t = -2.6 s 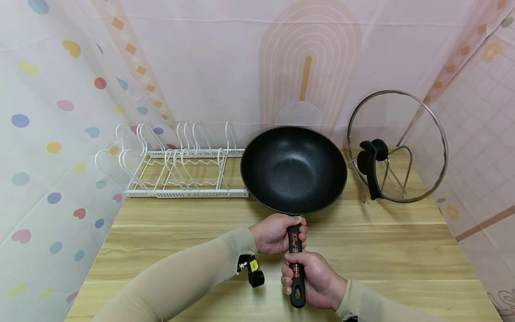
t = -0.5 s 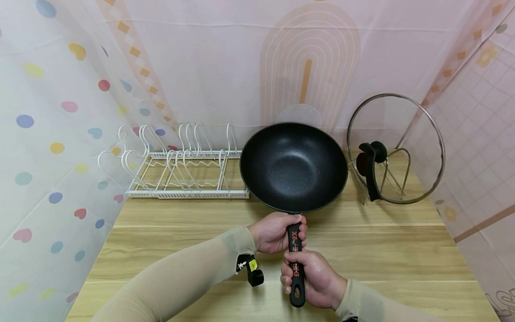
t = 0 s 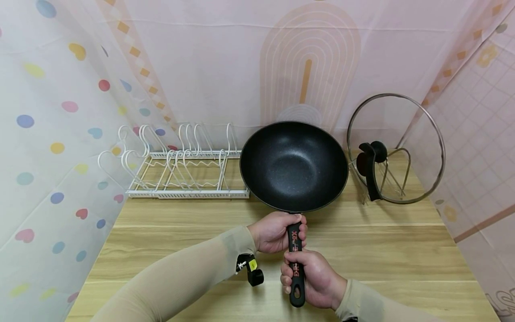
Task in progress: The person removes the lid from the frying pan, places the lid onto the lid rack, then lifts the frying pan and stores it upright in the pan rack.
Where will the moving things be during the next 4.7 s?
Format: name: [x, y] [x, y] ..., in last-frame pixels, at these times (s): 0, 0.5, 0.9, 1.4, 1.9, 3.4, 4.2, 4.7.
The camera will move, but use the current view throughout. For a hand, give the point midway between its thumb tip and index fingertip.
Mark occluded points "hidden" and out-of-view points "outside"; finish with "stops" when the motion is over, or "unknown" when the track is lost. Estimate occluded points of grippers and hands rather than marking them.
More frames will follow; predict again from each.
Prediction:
black frying pan: [294, 172] [294, 171] [294, 170] [294, 169] [294, 168] [294, 165] [293, 162] [294, 161]

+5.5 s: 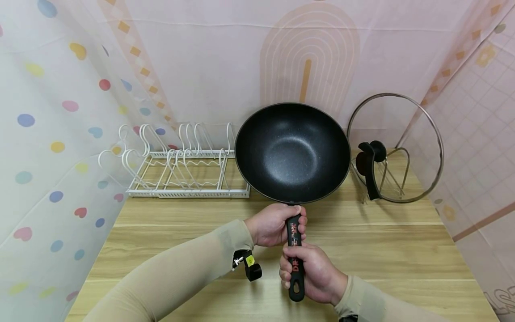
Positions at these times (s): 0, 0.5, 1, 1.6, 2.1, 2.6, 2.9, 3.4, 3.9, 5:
black frying pan: [293, 158] [292, 157] [292, 157] [291, 155] [291, 153] [291, 152] [291, 151] [289, 151] [289, 150] [286, 148]

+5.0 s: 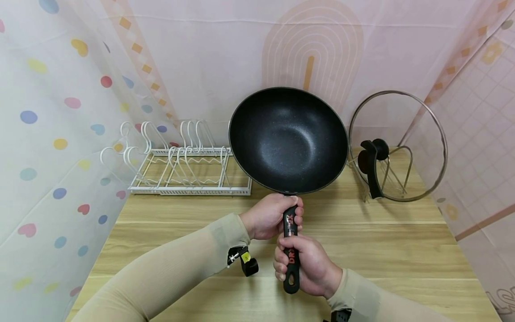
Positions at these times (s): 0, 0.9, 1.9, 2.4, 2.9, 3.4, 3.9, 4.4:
black frying pan: [288, 146] [287, 144] [283, 143] [281, 142] [280, 142] [280, 143] [279, 143] [276, 141]
left hand: [288, 204] [287, 203] [284, 202] [282, 202] [282, 203] [281, 205] stops

